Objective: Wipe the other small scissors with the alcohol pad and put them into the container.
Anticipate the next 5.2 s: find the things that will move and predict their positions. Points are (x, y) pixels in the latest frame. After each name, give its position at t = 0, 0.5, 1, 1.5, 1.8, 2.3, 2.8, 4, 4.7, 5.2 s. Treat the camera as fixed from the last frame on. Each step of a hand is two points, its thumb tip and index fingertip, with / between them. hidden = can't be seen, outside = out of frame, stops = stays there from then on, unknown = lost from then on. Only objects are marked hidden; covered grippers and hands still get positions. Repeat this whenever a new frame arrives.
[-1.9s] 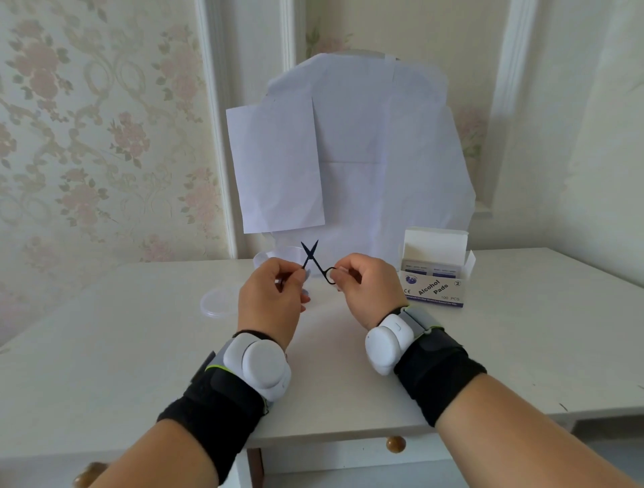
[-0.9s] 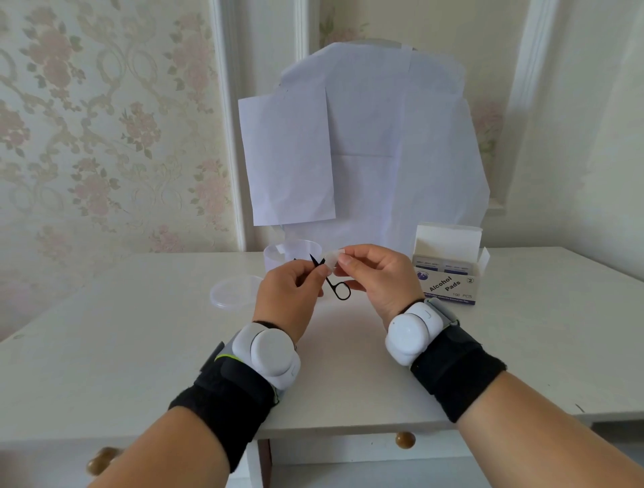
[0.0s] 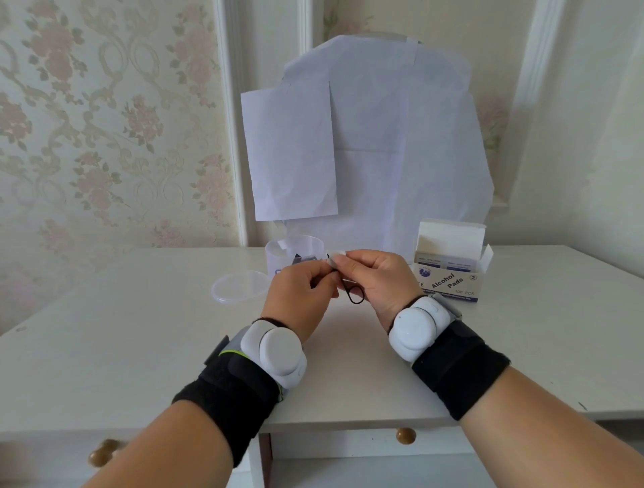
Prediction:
small black scissors: (336, 271) (346, 257) (342, 256) (322, 262) (327, 263) (344, 260) (329, 253) (320, 262) (311, 259) (332, 270)
small white alcohol pad: (335, 259) (354, 240) (351, 237) (347, 242) (334, 248) (353, 244) (347, 251) (326, 267) (333, 269) (358, 239)
left hand: (334, 271)/(341, 289) (315, 241)/(342, 265) (343, 259)/(350, 280) (320, 258)/(328, 266) (327, 256)/(330, 274) (332, 271)/(338, 280) (319, 263)/(325, 273) (312, 249)/(318, 257) (303, 246)/(309, 250) (328, 270)/(330, 275)
right hand: (334, 255)/(327, 262) (351, 241)/(340, 249) (348, 241)/(331, 249) (352, 242)/(338, 249) (340, 252)/(326, 260) (348, 246)/(339, 254) (347, 252)/(337, 262) (330, 267)/(323, 273) (337, 266)/(335, 280) (356, 241)/(348, 247)

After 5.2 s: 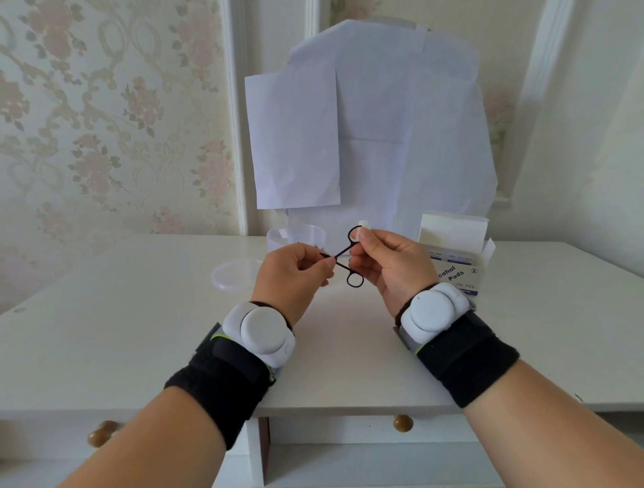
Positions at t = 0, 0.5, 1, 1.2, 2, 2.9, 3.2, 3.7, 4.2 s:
small black scissors: (334, 259) (333, 257) (338, 265) (336, 262) (325, 254) (325, 259) (319, 252) (323, 249) (331, 256)
small white alcohol pad: (361, 228) (337, 247) (359, 233) (351, 239) (329, 259) (329, 262) (332, 265) (352, 242) (361, 228)
left hand: (330, 258)/(332, 263) (334, 258)/(336, 262) (333, 264)/(337, 269) (330, 262)/(335, 267) (315, 252)/(324, 263) (317, 256)/(325, 263) (310, 247)/(315, 254) (313, 248)/(318, 254) (329, 260)/(333, 270)
right hand: (359, 230)/(351, 236) (333, 252)/(326, 258) (360, 229)/(351, 242) (350, 237)/(339, 245) (333, 258)/(323, 270) (327, 265)/(326, 267) (333, 266)/(329, 267) (353, 246)/(349, 252) (362, 237)/(356, 239)

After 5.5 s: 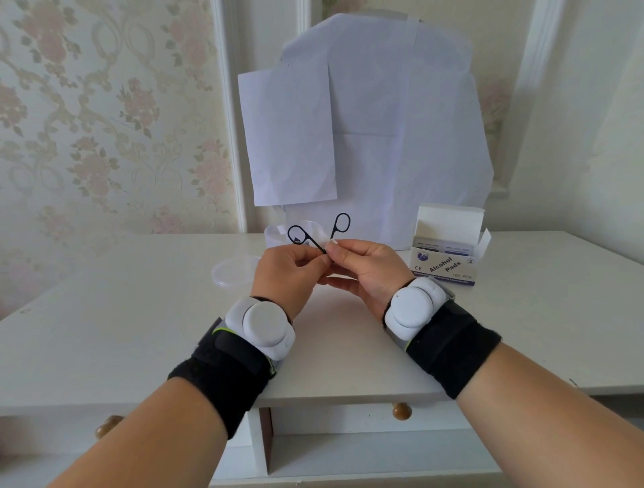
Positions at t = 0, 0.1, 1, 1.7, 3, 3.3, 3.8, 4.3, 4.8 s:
small black scissors: (327, 254) (328, 255) (333, 259) (331, 263) (324, 257) (324, 257) (321, 260) (318, 263) (322, 253)
small white alcohol pad: (331, 244) (332, 245) (353, 225) (350, 237) hidden hidden (356, 255) (350, 264) (347, 260)
left hand: (328, 254)/(336, 262) (331, 257)/(337, 266) (331, 263)/(336, 274) (325, 266)/(325, 278) (317, 253)/(320, 264) (316, 256)/(320, 267) (309, 258)/(318, 269) (301, 257)/(306, 268) (328, 253)/(319, 259)
right hand: (325, 246)/(319, 249) (325, 249)/(319, 253) (349, 229)/(345, 233) (354, 235)/(353, 253) (376, 243)/(356, 230) (355, 250)/(350, 225) (347, 268)/(328, 236) (330, 276)/(326, 248) (330, 269)/(330, 250)

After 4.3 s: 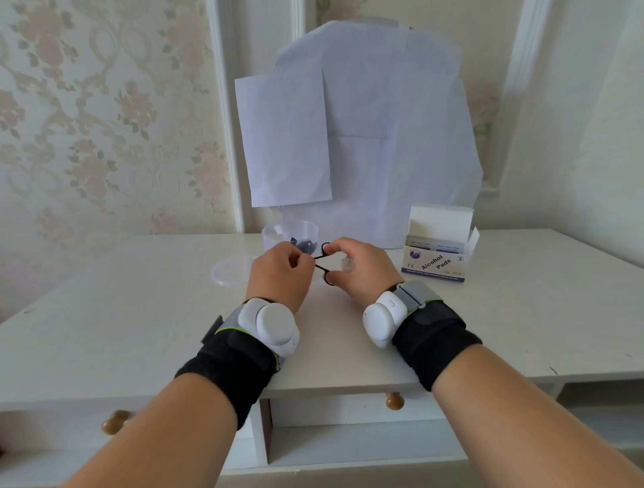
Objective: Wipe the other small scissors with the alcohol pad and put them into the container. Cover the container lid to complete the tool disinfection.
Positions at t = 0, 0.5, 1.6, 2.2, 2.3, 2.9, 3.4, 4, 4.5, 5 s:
small black scissors: (314, 262) (318, 252) (290, 231) (295, 244) (308, 231) (305, 235) (298, 251) stops
left hand: (298, 256)/(303, 266) (324, 252)/(315, 258) (286, 235)/(297, 250) (266, 218)/(295, 252) (254, 215)/(273, 238) (311, 257)/(265, 213) (311, 261)/(274, 221) (274, 270)/(250, 224) (272, 270)/(265, 273) (275, 267)/(261, 253)
right hand: (325, 274)/(322, 248) (325, 267)/(326, 249) (304, 249)/(307, 234) (310, 238)/(301, 233) (316, 227)/(310, 224) (310, 224)/(313, 245) (347, 236)/(338, 225) (353, 256)/(352, 245) (352, 266)/(359, 252) (347, 265)/(350, 253)

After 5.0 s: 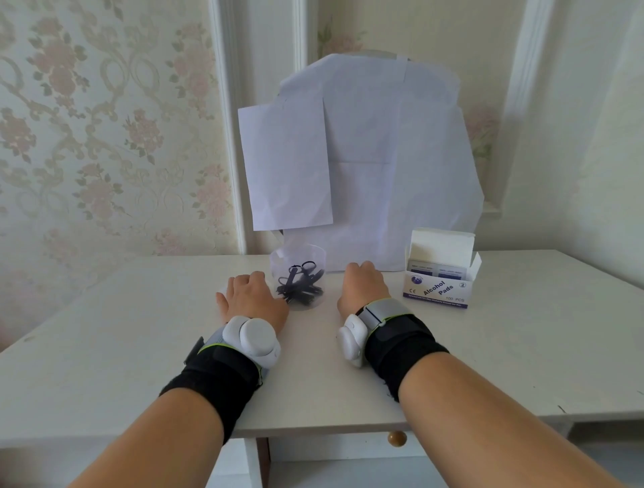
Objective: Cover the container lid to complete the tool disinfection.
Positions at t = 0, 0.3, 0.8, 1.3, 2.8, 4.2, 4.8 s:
round clear plastic lid: hidden hidden hidden hidden (266, 260) (285, 259) (289, 261)
left hand: (275, 292)/(261, 278) (257, 297)/(242, 281) (269, 291)/(247, 285) (273, 294)/(238, 285) (275, 257)/(259, 249) (299, 268)/(285, 251) (308, 273)/(299, 251)
right hand: (348, 290)/(351, 278) (346, 274)/(343, 273) (349, 275)/(341, 261) (331, 285)/(328, 264) (316, 289)/(326, 260) (378, 267)/(370, 269) (378, 270)/(374, 264)

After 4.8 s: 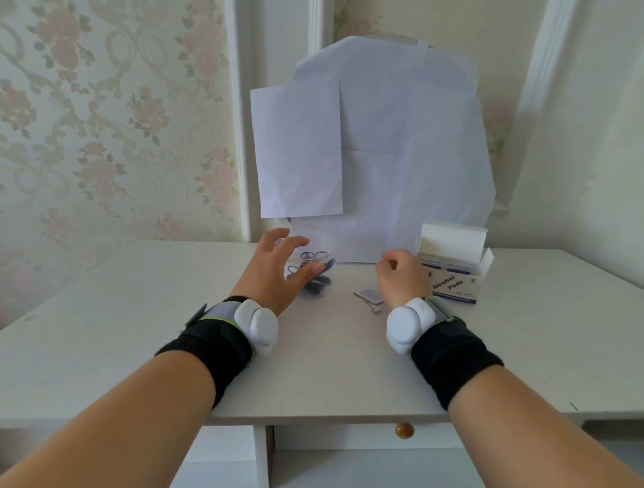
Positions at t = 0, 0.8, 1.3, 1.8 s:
round clear plastic lid: (303, 248) (316, 244) (319, 245) (332, 250)
left hand: (318, 262)/(309, 240) (309, 248)/(306, 233) (321, 248)/(312, 235) (331, 257)/(319, 235)
right hand: (387, 262)/(383, 256) (324, 247)/(332, 228) (328, 248)/(340, 229) (344, 243)/(345, 241)

